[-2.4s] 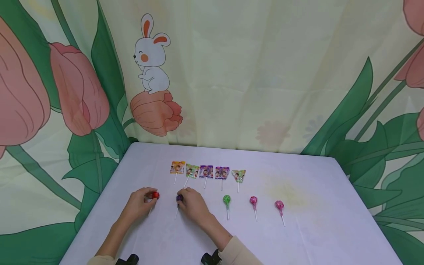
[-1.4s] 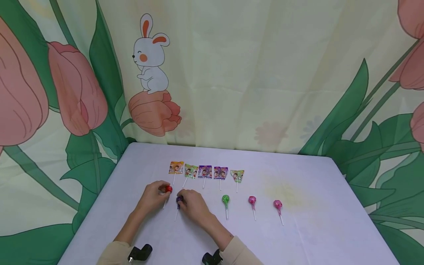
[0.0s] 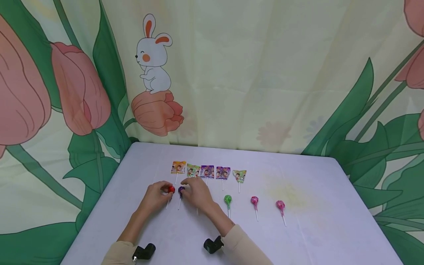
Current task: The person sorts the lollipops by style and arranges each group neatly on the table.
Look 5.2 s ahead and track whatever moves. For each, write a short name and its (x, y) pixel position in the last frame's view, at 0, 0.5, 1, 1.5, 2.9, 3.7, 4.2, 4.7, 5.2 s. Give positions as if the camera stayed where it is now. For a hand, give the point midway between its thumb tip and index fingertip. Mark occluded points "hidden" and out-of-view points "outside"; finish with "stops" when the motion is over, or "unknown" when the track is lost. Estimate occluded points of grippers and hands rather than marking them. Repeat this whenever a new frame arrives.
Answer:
right hand: (183, 188) (193, 190) (197, 197) (192, 192) (197, 192) (217, 198) (226, 200) stops

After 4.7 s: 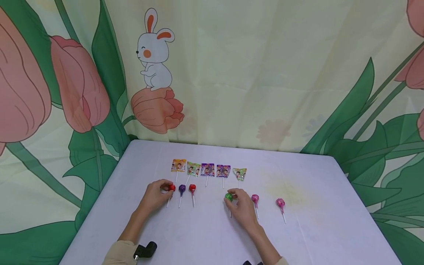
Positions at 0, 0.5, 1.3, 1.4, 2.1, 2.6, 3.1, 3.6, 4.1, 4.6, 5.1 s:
green round lollipop: (229, 197) (227, 197) (219, 194) (219, 194) (209, 191) (202, 191) stops
right hand: (228, 197) (227, 197) (220, 193) (219, 194) (209, 191) (202, 190) (202, 190) (207, 191) (216, 195) (227, 198) (237, 199)

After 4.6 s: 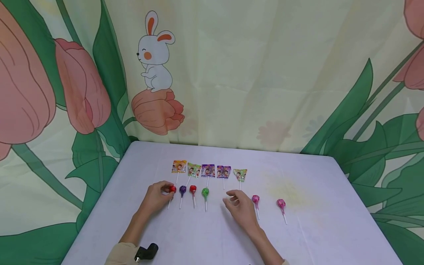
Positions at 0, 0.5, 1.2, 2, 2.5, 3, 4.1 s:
pink round lollipop: (256, 200) (256, 200) (256, 200) (255, 199) (255, 199) (255, 199) (236, 195)
right hand: (228, 198) (237, 200) (249, 197) (257, 199) (257, 199) (256, 199) (236, 195)

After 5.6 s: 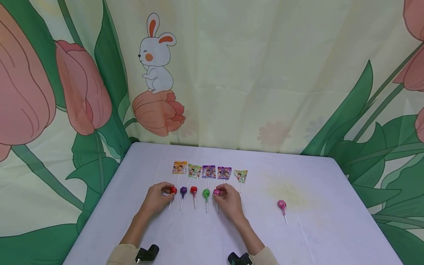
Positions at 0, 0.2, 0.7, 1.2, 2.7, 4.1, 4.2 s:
right hand: (217, 193) (217, 193) (218, 193) (226, 197) (262, 198) (283, 203) (282, 203)

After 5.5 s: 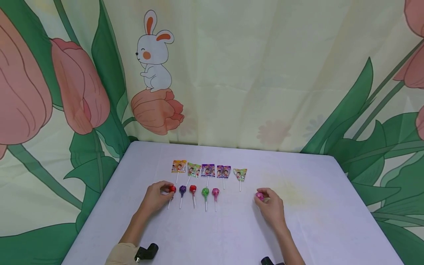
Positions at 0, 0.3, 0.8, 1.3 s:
pink round lollipop: (260, 196) (253, 194) (243, 192) (234, 194)
right hand: (259, 195) (252, 193) (242, 192) (233, 193)

